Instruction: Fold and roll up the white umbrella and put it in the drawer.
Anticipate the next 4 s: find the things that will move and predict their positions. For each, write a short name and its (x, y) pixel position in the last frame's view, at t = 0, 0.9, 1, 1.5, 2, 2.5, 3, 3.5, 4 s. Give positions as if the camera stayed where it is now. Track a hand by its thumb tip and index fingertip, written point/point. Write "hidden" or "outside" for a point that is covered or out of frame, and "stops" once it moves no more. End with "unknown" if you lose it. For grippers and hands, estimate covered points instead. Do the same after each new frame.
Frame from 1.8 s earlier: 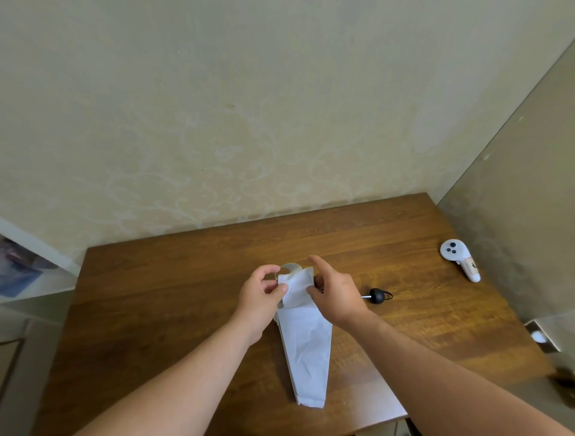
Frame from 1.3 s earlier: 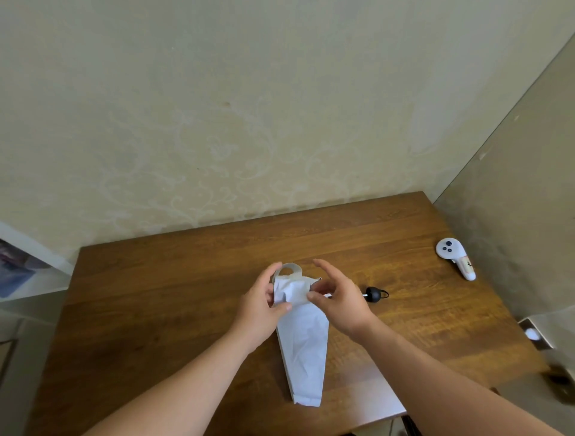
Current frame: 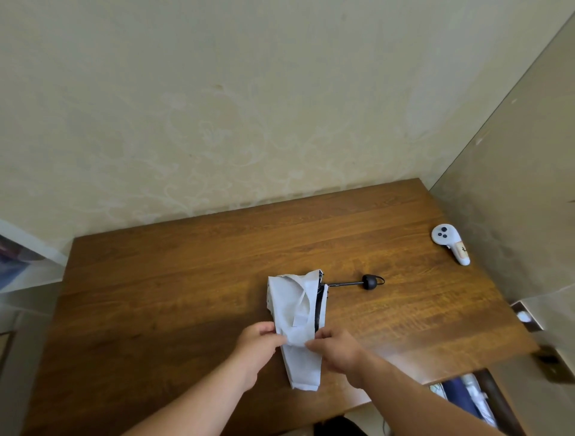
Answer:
white folding umbrella: (297, 315) (298, 318) (298, 318) (299, 319) (301, 324) (300, 325) (300, 325) (297, 330) (296, 330)
left hand: (285, 335)/(279, 325) (283, 343)/(279, 344) (283, 344)/(278, 344) (299, 347)/(284, 332) (301, 368)/(283, 344) (308, 377)/(295, 360) (322, 375)/(320, 372) (312, 387)/(313, 395) (306, 377)/(302, 383)
right hand: (306, 343)/(308, 347) (307, 355)/(311, 365) (307, 356)/(311, 365) (318, 316)/(323, 325) (312, 292)/(316, 304) (303, 298)/(309, 304) (307, 296)/(310, 307) (301, 304)/(310, 309) (300, 304)/(311, 310)

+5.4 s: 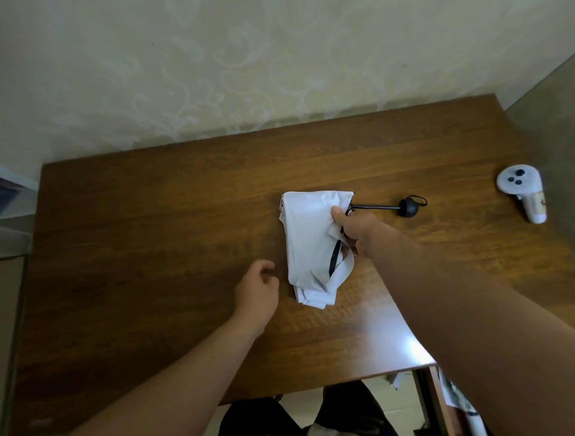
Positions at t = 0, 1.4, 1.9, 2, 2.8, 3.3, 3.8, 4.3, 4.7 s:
white folding umbrella: (313, 236) (317, 233) (318, 235) (317, 237) (314, 245) (315, 248) (317, 247) (315, 254) (281, 253)
left hand: (274, 277)/(274, 263) (322, 271)/(333, 239) (328, 287)/(339, 256) (329, 291)/(340, 259) (320, 327)/(331, 295) (323, 220)/(324, 187) (318, 233)/(308, 208) (314, 246)/(308, 220) (271, 262)/(262, 236)
right hand: (331, 208)/(335, 223) (330, 338)/(321, 339) (336, 230)/(343, 239) (335, 226)/(347, 243) (329, 272)/(332, 235) (319, 289)/(325, 239) (330, 240)/(331, 231) (326, 238)/(334, 223) (294, 238)/(303, 225)

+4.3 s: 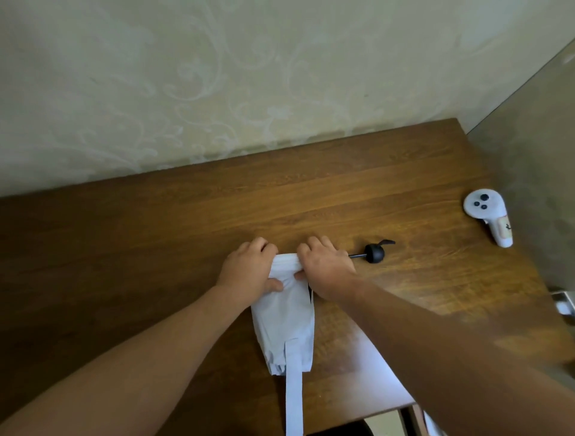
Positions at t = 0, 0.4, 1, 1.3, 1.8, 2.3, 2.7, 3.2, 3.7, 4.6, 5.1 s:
white folding umbrella: (285, 289) (243, 297) (82, 241) (40, 298) outside (193, 379) hidden hidden outside outside outside
left hand: (283, 282)/(276, 253) (232, 308)/(221, 280) (56, 298)/(70, 139) unknown
right hand: (296, 272)/(304, 255) (257, 279)/(267, 264) (52, 242)/(142, 165) (36, 356)/(178, 162) outside/(443, 283) (275, 403)/(386, 234) unknown

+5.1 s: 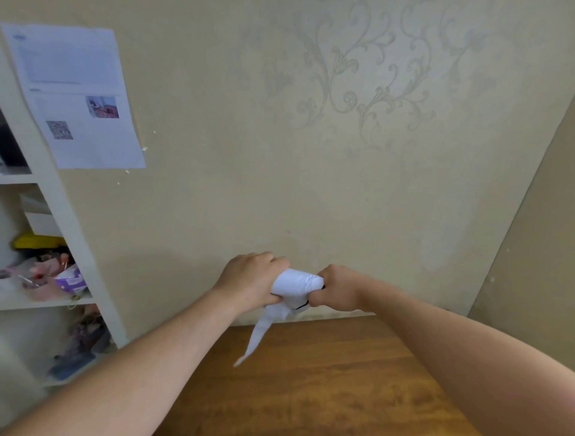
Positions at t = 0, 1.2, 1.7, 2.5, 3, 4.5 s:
white folding umbrella: (295, 284) (295, 297) (294, 302) (298, 311) (300, 302) (292, 307)
left hand: (282, 293)/(282, 270) (287, 308)/(287, 289) (283, 316)/(276, 303) (293, 334)/(285, 316) (291, 323)/(287, 298) (288, 322)/(276, 313)
right hand: (313, 301)/(327, 297) (312, 310)/(312, 301) (305, 318)/(294, 282) (296, 324)/(326, 310) (295, 308)/(325, 308) (309, 314)/(291, 281)

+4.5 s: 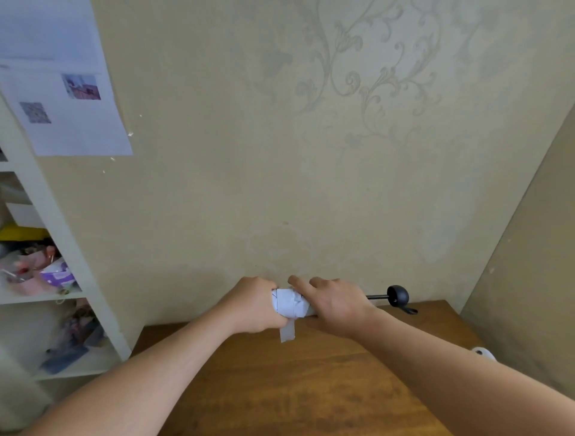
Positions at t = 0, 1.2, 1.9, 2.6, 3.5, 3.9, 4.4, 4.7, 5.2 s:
white folding umbrella: (291, 303) (291, 302) (302, 296) (311, 292) (307, 289) (298, 295) (304, 292) stops
left hand: (287, 319)/(274, 309) (283, 317)/(273, 305) (300, 308)/(290, 293) (310, 305)/(299, 297) (285, 300)/(287, 295) (278, 290)/(284, 292) (290, 278)/(282, 271) (295, 282)/(289, 279) (295, 287)/(283, 290)
right hand: (308, 310)/(290, 275) (297, 311)/(296, 284) (309, 317)/(306, 316) (317, 314)/(314, 309) (313, 317)/(312, 315) (293, 307)/(289, 319) (301, 294)/(301, 304) (308, 291)/(303, 309) (306, 288)/(299, 306)

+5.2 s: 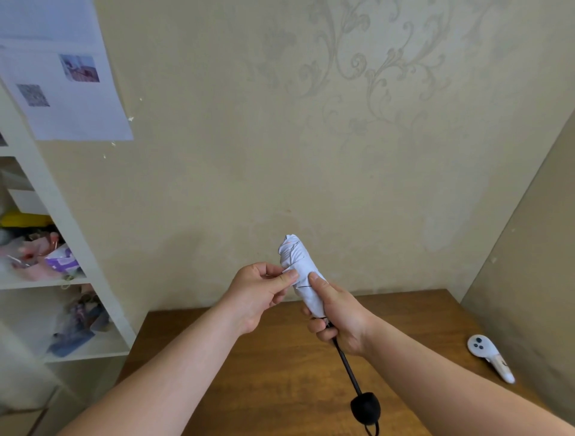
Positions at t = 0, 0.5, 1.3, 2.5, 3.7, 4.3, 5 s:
white folding umbrella: (305, 275) (274, 273) (239, 284) (318, 290) outside outside outside
left hand: (297, 273)/(285, 276) (269, 260)/(274, 263) (228, 267)/(214, 275) (313, 271)/(293, 261) outside outside outside
right hand: (309, 275)/(302, 292) (293, 300)/(289, 310) (364, 305)/(363, 287) (343, 326)/(350, 315) outside outside outside

